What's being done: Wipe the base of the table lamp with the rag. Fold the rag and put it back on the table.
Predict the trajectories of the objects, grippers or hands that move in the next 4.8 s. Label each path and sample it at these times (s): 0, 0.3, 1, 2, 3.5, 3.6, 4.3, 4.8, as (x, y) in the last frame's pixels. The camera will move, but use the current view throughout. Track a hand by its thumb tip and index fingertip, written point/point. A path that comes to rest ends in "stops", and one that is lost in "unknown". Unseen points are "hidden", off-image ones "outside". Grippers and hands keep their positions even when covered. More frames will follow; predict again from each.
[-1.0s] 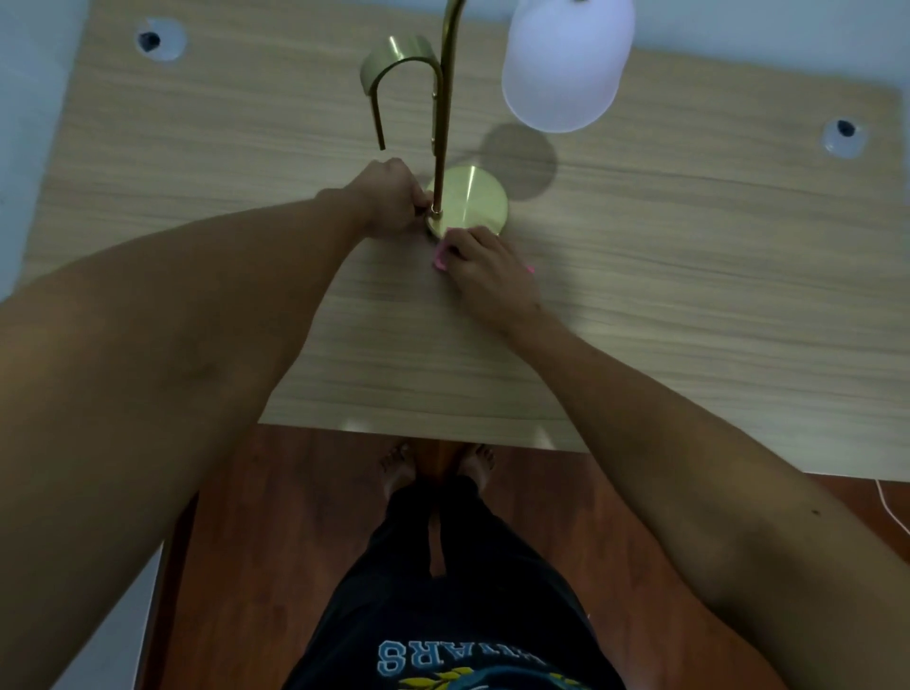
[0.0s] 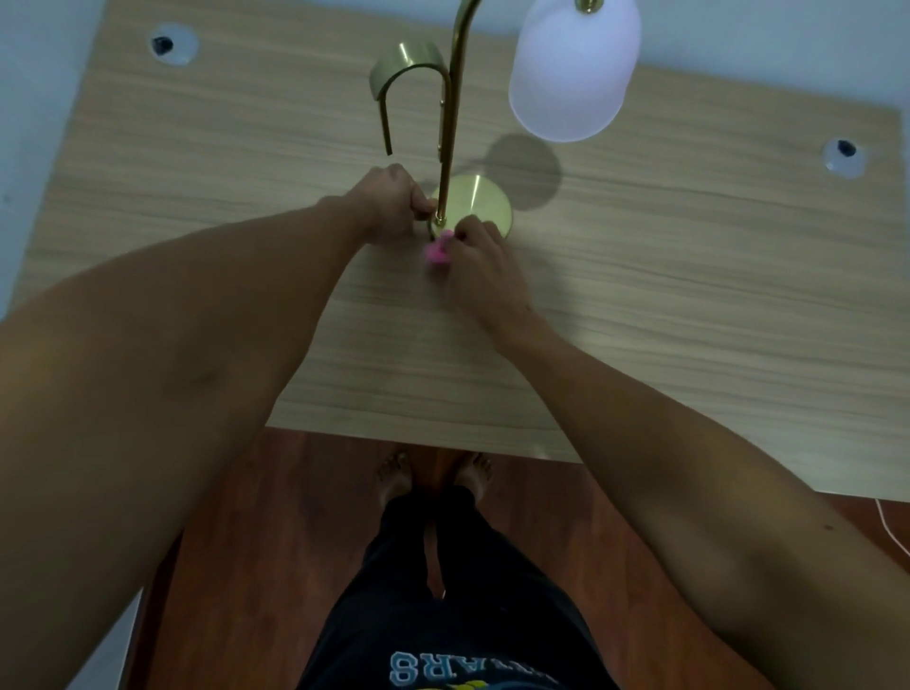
pink rag: (441, 252) (422, 243) (500, 234) (530, 291) (510, 286) (507, 286) (553, 289) (665, 331)
left hand: (420, 213)/(425, 208) (428, 219)/(427, 210) (419, 213)/(427, 205) (459, 155)/(464, 157) (460, 267)/(464, 280) (478, 272)/(487, 285) (524, 257)/(525, 265) (624, 292)/(622, 278)
right hand: (446, 259)/(451, 244) (435, 267)/(434, 252) (508, 236)/(504, 219) (545, 271)/(530, 273) (522, 279)/(518, 272) (521, 285)/(518, 272) (587, 276)/(566, 275) (714, 318)/(693, 319)

